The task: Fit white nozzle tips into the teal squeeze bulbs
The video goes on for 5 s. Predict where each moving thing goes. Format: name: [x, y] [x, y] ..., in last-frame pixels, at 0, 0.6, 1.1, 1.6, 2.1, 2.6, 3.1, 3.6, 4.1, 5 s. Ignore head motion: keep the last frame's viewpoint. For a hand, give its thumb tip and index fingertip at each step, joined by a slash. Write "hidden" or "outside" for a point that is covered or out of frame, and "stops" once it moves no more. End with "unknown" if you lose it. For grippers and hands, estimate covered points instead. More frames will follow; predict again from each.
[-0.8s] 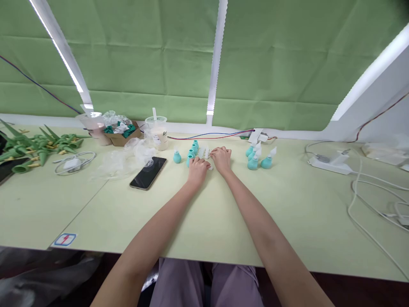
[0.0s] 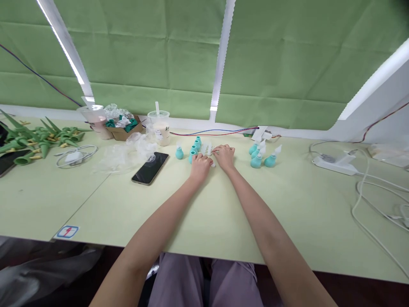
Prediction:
teal squeeze bulb: [180, 154] [180, 154] [180, 154] [180, 154] [180, 154] [180, 154] [179, 152] [177, 150] [202, 150] [203, 149]
white pointed nozzle cap: [213, 164] [214, 164] [213, 164] [212, 163] [212, 160] [212, 153] [209, 153] [209, 153] hidden hidden
small white nozzle tip: [179, 148] [179, 148] [179, 148] [179, 148] [179, 148] [179, 148] [179, 147] [176, 145] [207, 151] [207, 147]
left hand: [211, 163]/[212, 165] [211, 163]/[212, 165] [211, 162]/[212, 164] [211, 160]/[211, 163] [212, 157]/[211, 158] [178, 154]/[169, 142] [182, 156]/[174, 149] [178, 149]/[174, 147] [204, 151]/[203, 145] [205, 151]/[203, 146]
right hand: [214, 150]/[212, 153] [215, 151]/[213, 153] [214, 151]/[213, 153] [221, 145]/[217, 144] [212, 161]/[210, 158] [211, 153]/[211, 152] [212, 155]/[212, 151] [214, 151]/[214, 148] [209, 150]/[211, 141] [208, 145]/[207, 144]

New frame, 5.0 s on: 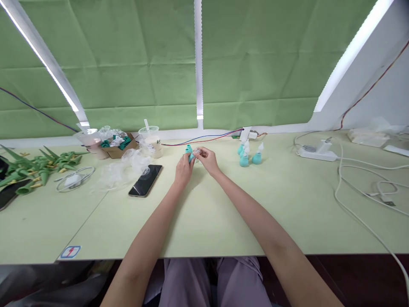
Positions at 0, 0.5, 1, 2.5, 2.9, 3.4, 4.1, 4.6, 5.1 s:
teal squeeze bulb: [190, 157] [190, 155] [171, 155] [172, 154] [178, 149] stops
small white nozzle tip: [195, 154] [196, 152] [195, 159] [193, 163] stops
left hand: [194, 158]/[192, 154] [191, 156]/[192, 155] [172, 155]/[171, 152] [173, 152]/[171, 151] [178, 147]/[177, 145] [180, 146]/[178, 144] [178, 146]/[176, 143] [170, 161]/[173, 156] [172, 163]/[176, 157]
right hand: [194, 153]/[194, 152] [194, 152]/[193, 149] [196, 160]/[194, 157] [204, 155]/[205, 149] [205, 154]/[205, 150] [208, 155]/[204, 151] [206, 154]/[203, 151] [205, 158]/[202, 157] [244, 152]/[247, 143]

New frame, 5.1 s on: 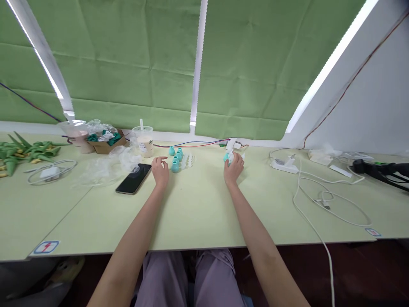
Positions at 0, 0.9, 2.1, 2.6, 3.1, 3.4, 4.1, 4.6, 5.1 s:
teal squeeze bulb: [229, 162] [193, 170] [162, 152] [168, 155] stops
white pointed nozzle cap: [231, 155] [200, 168] [206, 169] [206, 168] [206, 168] [205, 170] [196, 171] stops
small white nozzle tip: hidden hidden [159, 148] [167, 150] stops
left hand: [164, 163]/[168, 158] [196, 174]/[198, 168] [164, 145]/[161, 145] [170, 151]/[168, 149] [170, 151]/[165, 146] [173, 148]/[171, 143] [197, 172]/[198, 171] [197, 171]/[199, 172] [198, 172]/[199, 177]
right hand: [228, 160]/[231, 152] [199, 169]/[199, 167] [205, 168]/[204, 168] [204, 168]/[205, 168] [204, 167]/[206, 167] [203, 168]/[205, 169] [198, 170]/[198, 169] stops

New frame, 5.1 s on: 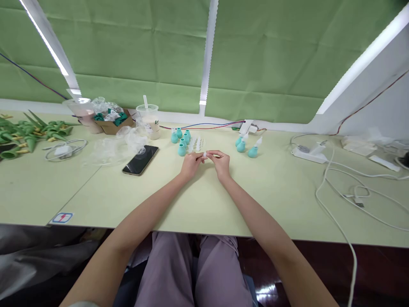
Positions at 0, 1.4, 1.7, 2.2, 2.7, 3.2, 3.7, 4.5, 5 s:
white pointed nozzle cap: [205, 155] [204, 155] [205, 155] [196, 147] [189, 147] [190, 147] [190, 148] [190, 148] [192, 144]
left hand: [205, 156]/[206, 162] [206, 155]/[204, 161] [205, 156]/[203, 157] [192, 149]/[196, 148] [188, 146]/[191, 147] [189, 146]/[190, 147] [190, 146]/[191, 148] [190, 146]/[190, 147] [191, 145]/[190, 143]
right hand: [207, 153]/[207, 153] [207, 153]/[207, 152] [207, 153]/[206, 153] [208, 148]/[208, 149] [203, 145]/[202, 144] [202, 147]/[201, 145] [203, 147]/[200, 146] [202, 141]/[200, 139] [196, 147]/[196, 145]

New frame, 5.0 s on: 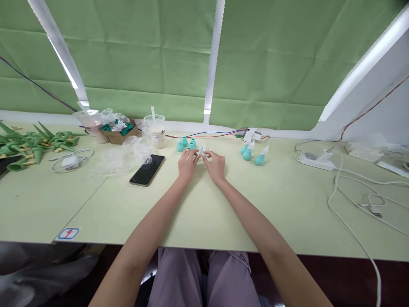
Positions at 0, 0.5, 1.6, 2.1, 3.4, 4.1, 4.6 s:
teal squeeze bulb: [180, 147] [180, 147] [180, 147] [176, 145] [196, 162] [195, 162] [183, 154]
small white nozzle tip: [180, 141] [180, 141] [180, 141] [176, 139] [201, 155] [200, 155] [187, 147]
left hand: [199, 154]/[198, 152] [175, 150]/[174, 147] [177, 150]/[174, 147] [179, 144]/[176, 143] [198, 165]/[195, 163] [197, 163]/[195, 159] [186, 155]/[184, 152]
right hand: [204, 156]/[203, 154] [205, 160]/[205, 160] [212, 150]/[211, 153] [216, 150]/[211, 153] [202, 157]/[202, 158] [212, 151]/[209, 154] [220, 154]/[218, 155]

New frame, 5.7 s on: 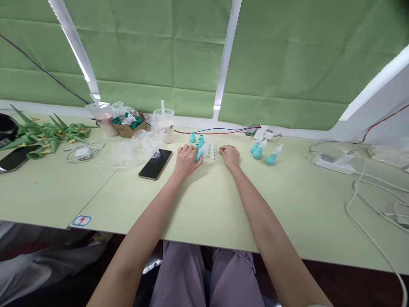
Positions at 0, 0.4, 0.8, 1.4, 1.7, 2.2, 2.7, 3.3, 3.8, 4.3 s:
teal squeeze bulb: [199, 154] [201, 153] [205, 160] [207, 157] [192, 149] [181, 146] [183, 147] [184, 148] [181, 141] [188, 139]
small white nozzle tip: [203, 148] [206, 147] [212, 157] [215, 153] [225, 150] [207, 154] [206, 156] stops
left hand: [201, 156]/[199, 152] [200, 154]/[199, 150] [208, 162]/[207, 156] [212, 158]/[209, 162] [198, 148]/[196, 149] [185, 145]/[183, 144] [188, 146]/[185, 145] [189, 147]/[186, 146] [185, 140]/[183, 137] [191, 140]/[189, 139]
right hand: [221, 151]/[219, 150] [219, 140]/[212, 145] [211, 157]/[210, 156] [216, 153]/[214, 151] [224, 151]/[223, 147] [206, 158]/[205, 154] [207, 160]/[207, 153] [207, 158]/[207, 153] [225, 149]/[224, 145] [226, 151]/[222, 147]

